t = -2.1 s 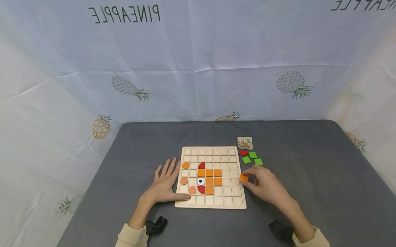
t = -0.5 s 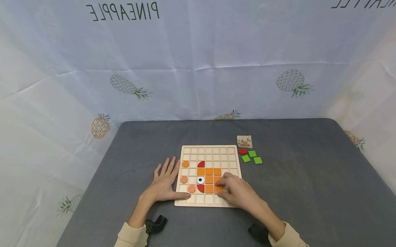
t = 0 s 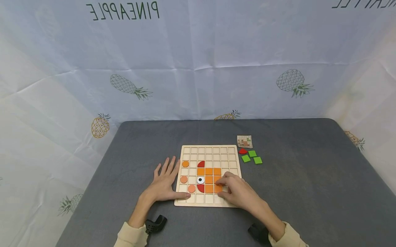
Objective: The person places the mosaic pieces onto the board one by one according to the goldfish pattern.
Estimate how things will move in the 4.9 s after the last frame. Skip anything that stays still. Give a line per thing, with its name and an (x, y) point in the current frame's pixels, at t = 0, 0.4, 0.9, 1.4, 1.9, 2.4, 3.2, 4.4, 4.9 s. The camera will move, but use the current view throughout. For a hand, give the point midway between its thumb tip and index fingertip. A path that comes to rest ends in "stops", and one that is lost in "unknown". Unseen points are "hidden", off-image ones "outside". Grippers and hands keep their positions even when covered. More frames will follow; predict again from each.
red quarter-circle tile: (243, 152) (243, 152) (243, 152) (243, 152) (244, 152) (243, 152) (241, 154) (234, 168) (232, 175)
right hand: (217, 192) (226, 176) (239, 155) (241, 154) (241, 153) (241, 155) (239, 156) (231, 172) (230, 180)

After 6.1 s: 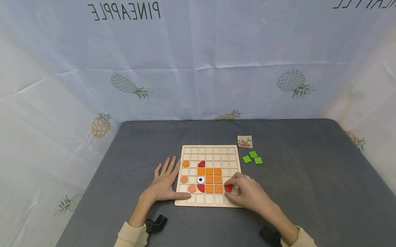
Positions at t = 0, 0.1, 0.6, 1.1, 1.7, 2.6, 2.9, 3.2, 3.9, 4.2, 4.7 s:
green square tile: (247, 159) (247, 159) (247, 159) (247, 159) (247, 159) (247, 160) (248, 161) (247, 162) (243, 161) (238, 161) (231, 163)
right hand: (226, 194) (225, 194) (224, 195) (224, 194) (237, 171) (244, 162) (245, 163) (245, 164) (241, 164) (236, 164) (228, 165)

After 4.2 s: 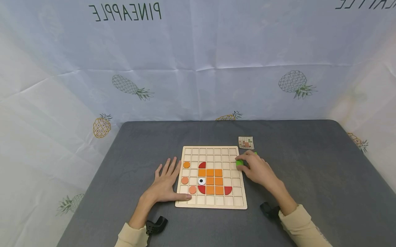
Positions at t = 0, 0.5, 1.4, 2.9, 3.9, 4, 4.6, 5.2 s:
green square tile: (239, 163) (232, 164) (227, 163) stops
right hand: (237, 165) (229, 166) (225, 165) (232, 163) (258, 163) (258, 165) (256, 168) (251, 169)

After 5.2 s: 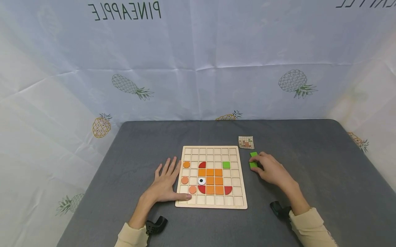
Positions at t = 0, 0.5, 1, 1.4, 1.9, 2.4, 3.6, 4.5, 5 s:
green square tile: (253, 165) (245, 162) (234, 163) stops
right hand: (251, 168) (243, 165) (232, 166) (231, 165) (231, 168) (232, 168) (241, 159) (253, 158) (252, 160)

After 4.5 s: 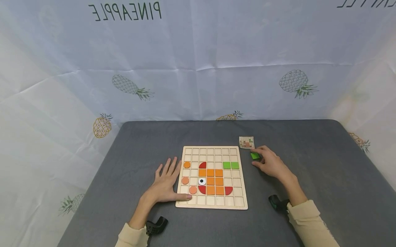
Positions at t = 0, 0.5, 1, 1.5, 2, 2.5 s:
green square tile: (255, 156) (253, 159) (246, 157) (236, 157) (229, 156) hidden
right hand: (253, 158) (253, 160) (245, 159) (234, 158) (227, 158) unknown

